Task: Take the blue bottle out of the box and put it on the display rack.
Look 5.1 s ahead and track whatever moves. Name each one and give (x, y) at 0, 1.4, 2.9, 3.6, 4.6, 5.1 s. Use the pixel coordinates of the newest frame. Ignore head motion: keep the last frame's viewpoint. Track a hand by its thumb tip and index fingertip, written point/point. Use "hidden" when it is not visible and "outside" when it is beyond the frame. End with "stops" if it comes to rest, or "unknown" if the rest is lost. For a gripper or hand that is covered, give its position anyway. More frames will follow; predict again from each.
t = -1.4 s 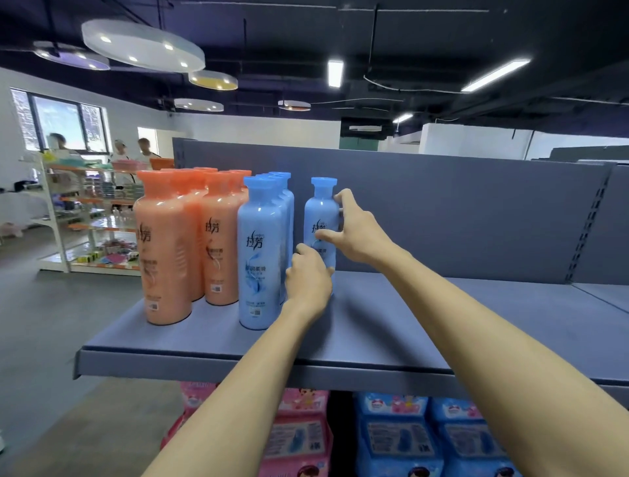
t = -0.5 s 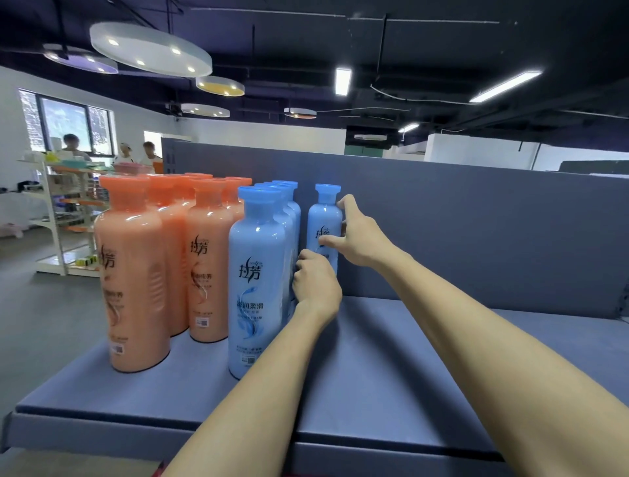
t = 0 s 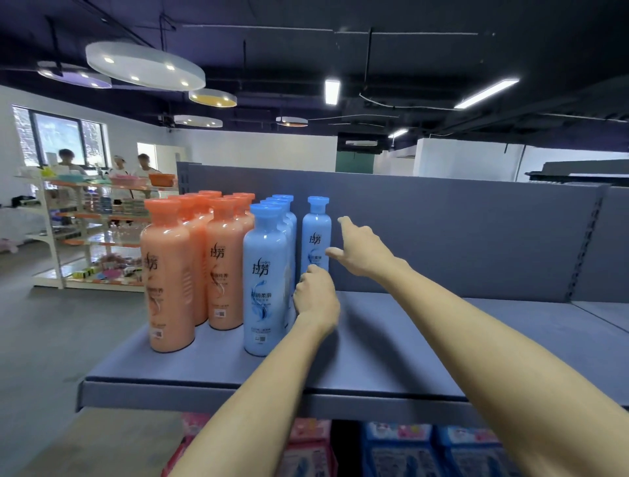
blue bottle: hidden outside outside outside (371, 311) (332, 286)
left hand: (317, 293)/(310, 277) outside outside outside (376, 353)/(333, 337) (338, 319)/(313, 303)
right hand: (327, 248)/(341, 227) outside outside outside (366, 274)/(389, 229) (330, 264)/(350, 242)

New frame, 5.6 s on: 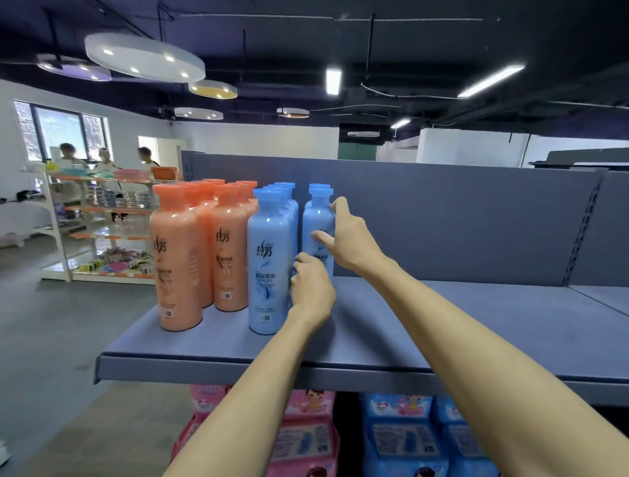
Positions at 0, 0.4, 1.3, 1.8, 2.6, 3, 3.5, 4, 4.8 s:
blue bottle: (317, 236) (317, 231) (311, 225) stops
blue bottle: outside outside outside outside outside outside outside outside (413, 409)
left hand: (320, 278)/(300, 263) (316, 272)/(297, 257) (348, 412)/(323, 360) outside outside outside outside outside (424, 459)/(394, 395)
right hand: (316, 231)/(331, 213) (315, 228)/(329, 213) (369, 365)/(381, 321) outside outside outside outside outside (413, 396)/(429, 340)

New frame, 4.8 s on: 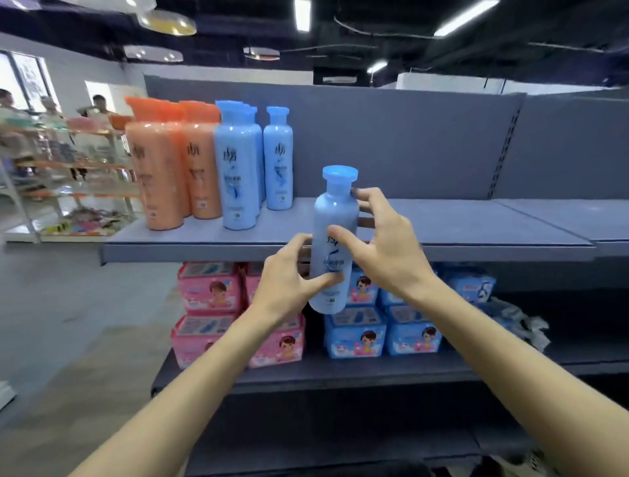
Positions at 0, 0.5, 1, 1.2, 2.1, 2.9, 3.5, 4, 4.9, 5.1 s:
blue bottle: (334, 241) (305, 172) (286, 172) (281, 163) (278, 160) stops
blue bottle: outside outside outside outside outside outside outside outside outside (363, 451)
left hand: (343, 275)/(327, 244) (314, 199)/(301, 178) (292, 191)/(278, 182) (285, 186)/(270, 181) (283, 201)/(266, 184) (319, 249)/(313, 222) (357, 438)/(354, 411) outside outside outside/(355, 443)
right hand: (333, 229)/(346, 197) (304, 145)/(318, 116) (282, 161)/(296, 134) (278, 159)/(291, 133) (275, 154)/(288, 129) (330, 236)/(341, 211) (377, 420)/(384, 400) outside outside/(373, 457) (366, 438)/(368, 421)

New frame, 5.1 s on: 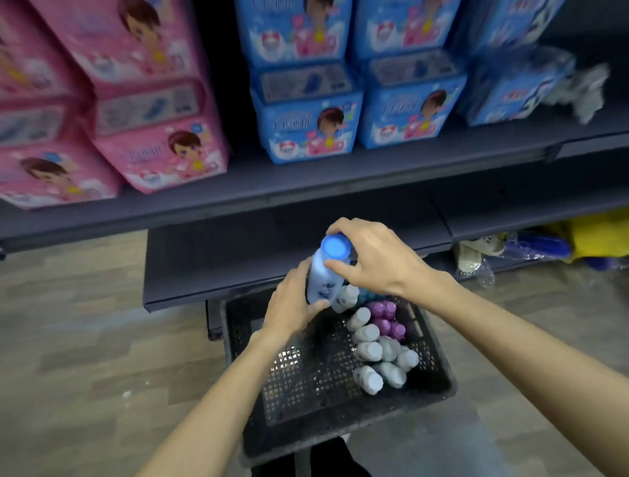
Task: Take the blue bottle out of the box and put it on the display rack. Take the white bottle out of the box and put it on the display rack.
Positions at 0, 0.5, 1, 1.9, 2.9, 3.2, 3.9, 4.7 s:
blue bottle: (327, 269) (279, 118) hidden hidden hidden hidden hidden hidden
left hand: (331, 302)/(317, 262) (316, 195)/(280, 138) unknown
right hand: (328, 262)/(332, 241) (269, 108)/outside unknown

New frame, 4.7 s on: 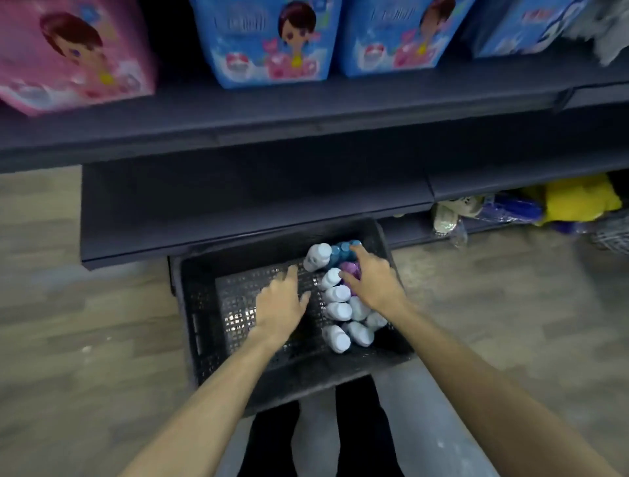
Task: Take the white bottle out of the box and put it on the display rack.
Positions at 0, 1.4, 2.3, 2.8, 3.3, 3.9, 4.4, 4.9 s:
white bottle: (316, 258) (322, 259) (293, 270) (271, 253) (222, 97) hidden hidden hidden
white bottle: (330, 279) (328, 277) (320, 273) (317, 246) (326, 84) hidden hidden hidden
left hand: (308, 288)/(293, 266) (326, 271)/(320, 248) (305, 279)/(288, 264) (292, 266)/(259, 243) (282, 144)/(194, 72) unknown
right hand: (340, 271)/(348, 249) (325, 281)/(330, 266) (321, 280)/(326, 266) (317, 257)/(322, 227) (318, 116)/(324, 11) unknown

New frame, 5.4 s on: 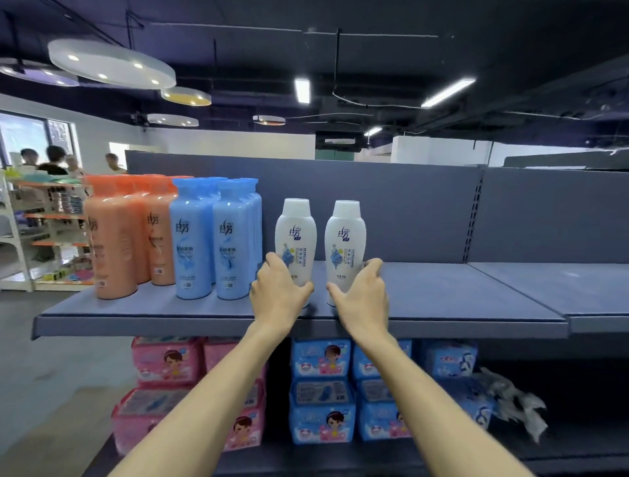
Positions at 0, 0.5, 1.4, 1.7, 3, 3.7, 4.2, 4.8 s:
white bottle: (295, 250) (296, 242) (284, 221) (284, 220) hidden hidden hidden hidden
white bottle: (345, 251) (343, 244) (338, 238) (337, 238) (283, 226) (282, 231) (282, 231) hidden
left hand: (309, 279)/(281, 268) (309, 276)/(282, 271) (294, 246)/(274, 239) (295, 249)/(273, 242) (277, 263)/(268, 253) (272, 275)/(263, 265) (301, 379)/(289, 360) outside
right hand: (326, 283)/(358, 272) (327, 281)/(355, 273) (327, 270)/(350, 261) (326, 270)/(349, 260) (268, 256)/(294, 246) (281, 270)/(302, 257) (314, 370)/(332, 339) outside

